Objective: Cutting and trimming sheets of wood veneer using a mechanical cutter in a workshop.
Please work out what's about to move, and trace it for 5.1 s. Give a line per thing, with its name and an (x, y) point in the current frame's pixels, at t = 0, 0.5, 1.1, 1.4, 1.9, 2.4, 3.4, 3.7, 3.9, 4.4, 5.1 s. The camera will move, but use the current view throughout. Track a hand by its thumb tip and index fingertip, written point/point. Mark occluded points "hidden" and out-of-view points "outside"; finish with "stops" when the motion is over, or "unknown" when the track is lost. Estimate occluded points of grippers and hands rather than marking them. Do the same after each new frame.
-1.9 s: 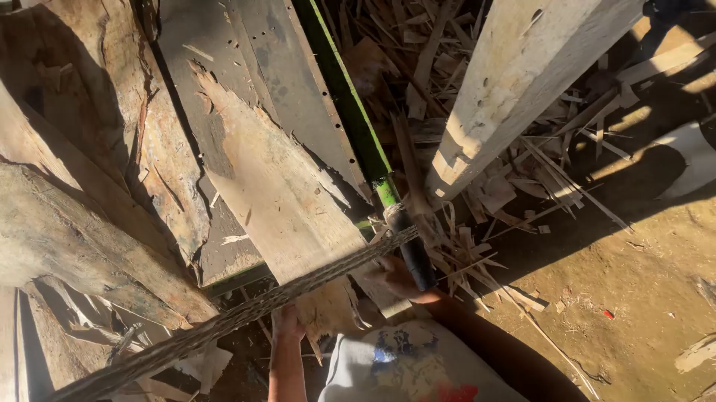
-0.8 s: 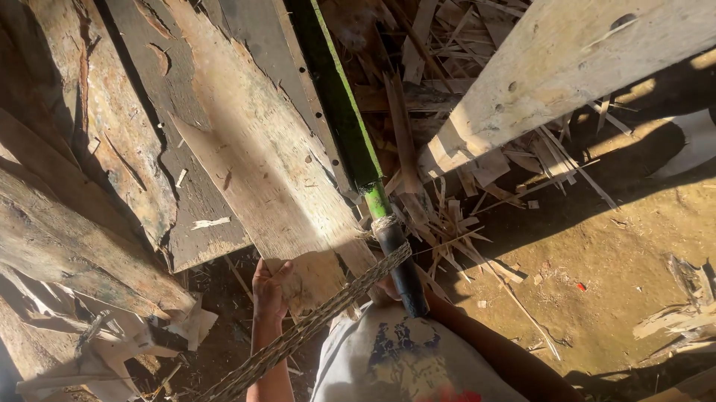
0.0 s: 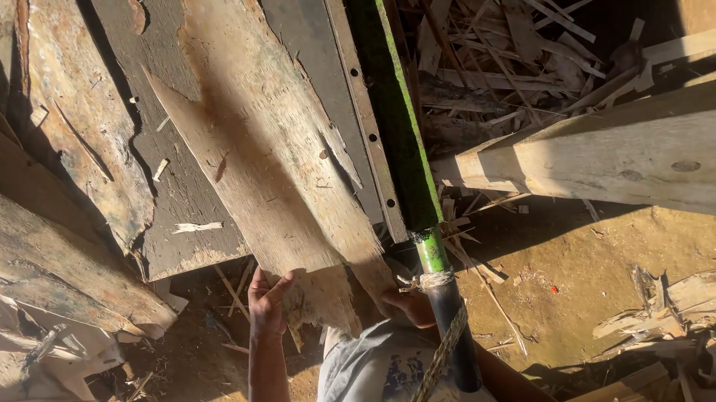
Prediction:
pale wood veneer sheet: (268, 168) (252, 146) (282, 101) (291, 76) (298, 64) (276, 60) (267, 145) (265, 165) (279, 172) (271, 172) (280, 165)
green cutter blade lever with black handle: (389, 123) (389, 123) (335, 107) (330, 97) (345, 105) (333, 83) (355, 91) (368, 87) (390, 79) stops
long curling veneer strip: hidden hidden hidden hidden hidden hidden (315, 179) (315, 179) (315, 179) (330, 230) hidden
left hand: (290, 275)/(282, 257) (275, 262)/(267, 261) (288, 197)/(269, 177) (289, 165)/(263, 143) (290, 143)/(270, 124) (284, 152)/(270, 131) (258, 230)/(252, 215) (245, 243)/(242, 231) (254, 256)/(250, 242) (214, 265)/(207, 224) (253, 247)/(239, 220)
right hand: (389, 295)/(386, 301) (420, 266)/(412, 263) (449, 318)/(430, 269) (416, 311)/(420, 268) (427, 323)/(431, 291) (399, 280)/(407, 264) (411, 310)/(420, 292) (462, 296)/(422, 275) (371, 273)/(371, 246) (424, 245)/(419, 223) (465, 237)/(445, 226)

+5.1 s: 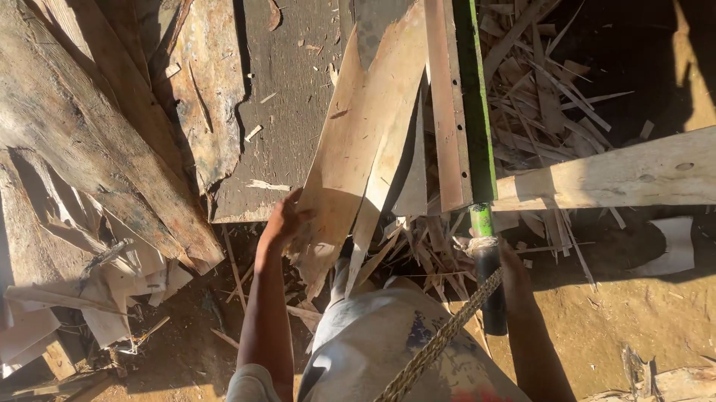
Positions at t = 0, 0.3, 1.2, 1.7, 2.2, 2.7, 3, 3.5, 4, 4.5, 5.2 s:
pale wood veneer sheet: (358, 151) (316, 139) (378, 153) (361, 163) (342, 159) (347, 150) (351, 139) (355, 117) (337, 137) (326, 133) (301, 132)
green cutter blade lever with black handle: (461, 106) (460, 109) (465, 127) (465, 127) (454, 115) (475, 117) (471, 111) (474, 106) (470, 102) (462, 104) (475, 99)
short narrow veneer strip: hidden hidden (394, 246) (428, 247) (407, 254) stops
left hand: (313, 211)/(306, 187) (258, 187)/(256, 162) (387, 243)/(384, 248) (327, 251)/(318, 255) (286, 229)/(297, 227) (261, 191)/(252, 196) (293, 166)/(303, 167) (321, 134)/(325, 138) (298, 161)/(306, 170) (302, 153)/(304, 158) (286, 122)/(275, 111)
right hand: (500, 247)/(480, 240) (476, 290)/(482, 245) (394, 239)/(390, 243) (467, 263)/(464, 263) (483, 287)/(478, 247) (469, 294)/(490, 252) (466, 291)/(486, 252) (476, 286)/(495, 252) (476, 275)/(494, 239) (474, 277)/(492, 243) (476, 283)/(489, 265)

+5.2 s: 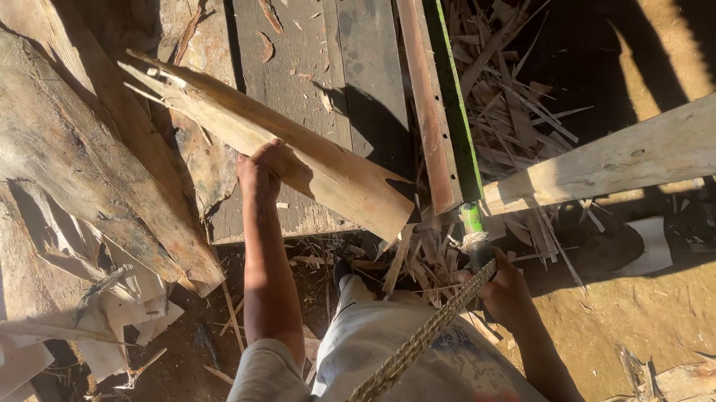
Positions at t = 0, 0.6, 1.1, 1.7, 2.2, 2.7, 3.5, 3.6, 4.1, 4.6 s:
pale wood veneer sheet: (285, 151) (346, 124) (335, 133) (316, 128) (327, 180) (322, 133) (278, 120) (290, 123) (347, 106) (358, 123)
green cutter blade lever with black handle: (440, 106) (428, 101) (420, 106) (426, 105) (430, 116) (453, 114) (426, 111) (430, 111) (428, 115) (426, 119)
left hand: (270, 143)/(259, 134) (355, 134)/(321, 120) (330, 226)/(334, 230) (325, 215)/(314, 211) (229, 221)/(224, 217) (208, 150)/(215, 136) (207, 179)/(193, 178) (222, 183)/(208, 181) (353, 194)/(351, 188) (351, 208)/(319, 183)
right hand: (462, 274)/(472, 256) (456, 272)/(466, 259) (450, 272)/(458, 255) (452, 265)/(458, 255) (461, 272)/(472, 246) (484, 279)/(492, 257) (449, 277)/(457, 267) (447, 278)/(457, 266) (450, 280)/(456, 270) (451, 275)/(460, 265)

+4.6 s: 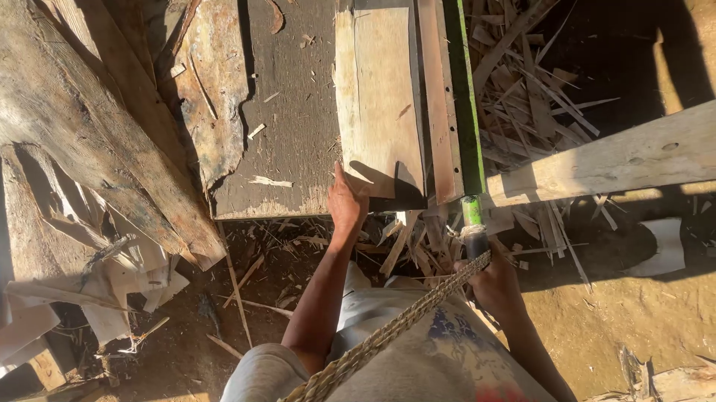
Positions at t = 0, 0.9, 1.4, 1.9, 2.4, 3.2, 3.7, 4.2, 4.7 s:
pale wood veneer sheet: (378, 100) (395, 90) (394, 89) (387, 103) (376, 95) (333, 112) (326, 83) (386, 91) (391, 79)
green cutter blade lever with black handle: (451, 100) (458, 99) (452, 96) (436, 111) (445, 107) (441, 97) (452, 92) (456, 90) (445, 94)
left hand: (362, 188)/(333, 160) (371, 156)/(367, 128) (371, 161)/(360, 138) (366, 167)/(359, 141) (351, 160)/(340, 142) (337, 208)/(327, 167) (304, 180)/(303, 155) (380, 173)/(377, 154) (383, 152)/(380, 138)
right hand: (459, 264)/(469, 255) (468, 257)/(486, 238) (461, 258)/(481, 232) (439, 252)/(449, 242) (449, 257)/(461, 244) (452, 254)/(467, 239) (454, 257)/(470, 243) (458, 258)/(471, 245) (449, 251)/(463, 236)

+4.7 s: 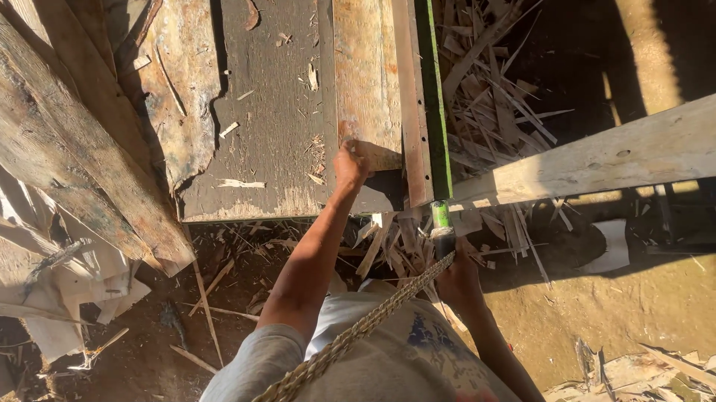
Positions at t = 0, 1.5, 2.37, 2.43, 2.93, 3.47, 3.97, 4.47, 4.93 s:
pale wood veneer sheet: (368, 84) (330, 119) (341, 153) (347, 158) (334, 180) (269, 193) outside hidden hidden
left hand: (362, 157)/(359, 143) (331, 197)/(333, 193) (332, 185)/(331, 177) (331, 197)/(330, 188) (333, 213)/(327, 209) (288, 236)/(285, 228) outside (327, 289)/(332, 278) (365, 261)/(361, 253)
right hand: (431, 258)/(444, 242) (428, 250)/(439, 240) (421, 227)/(415, 224) (419, 224)/(412, 223) (405, 234)/(397, 235) (436, 289)/(434, 282) (395, 296)/(390, 285) (384, 302)/(383, 296) (414, 311)/(416, 307)

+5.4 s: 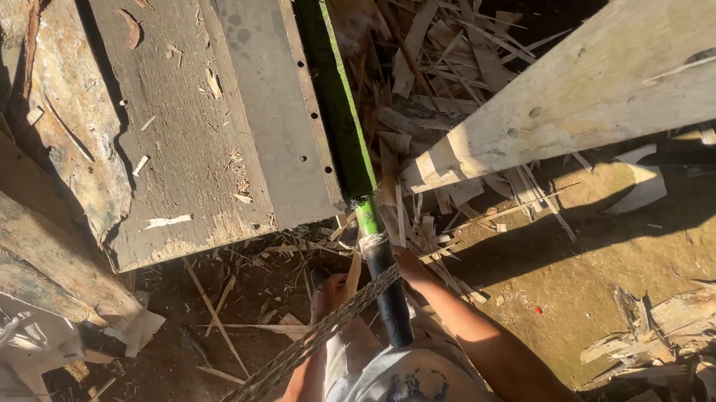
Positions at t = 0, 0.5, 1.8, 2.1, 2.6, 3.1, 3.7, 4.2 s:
dark-stained pointed veneer piece: hidden (426, 119) (426, 119) (426, 119) (411, 102) (395, 83) (386, 81) (297, 77)
thin veneer sliver: hidden hidden hidden hidden hidden (382, 68) (373, 69) (351, 170)
right hand: (387, 261)/(379, 254) (368, 221)/(379, 205) (345, 155)/(340, 160) (340, 156)/(336, 160) (347, 150)/(344, 152) (374, 117)/(373, 117) (393, 125)/(390, 108) (392, 162)/(390, 155)

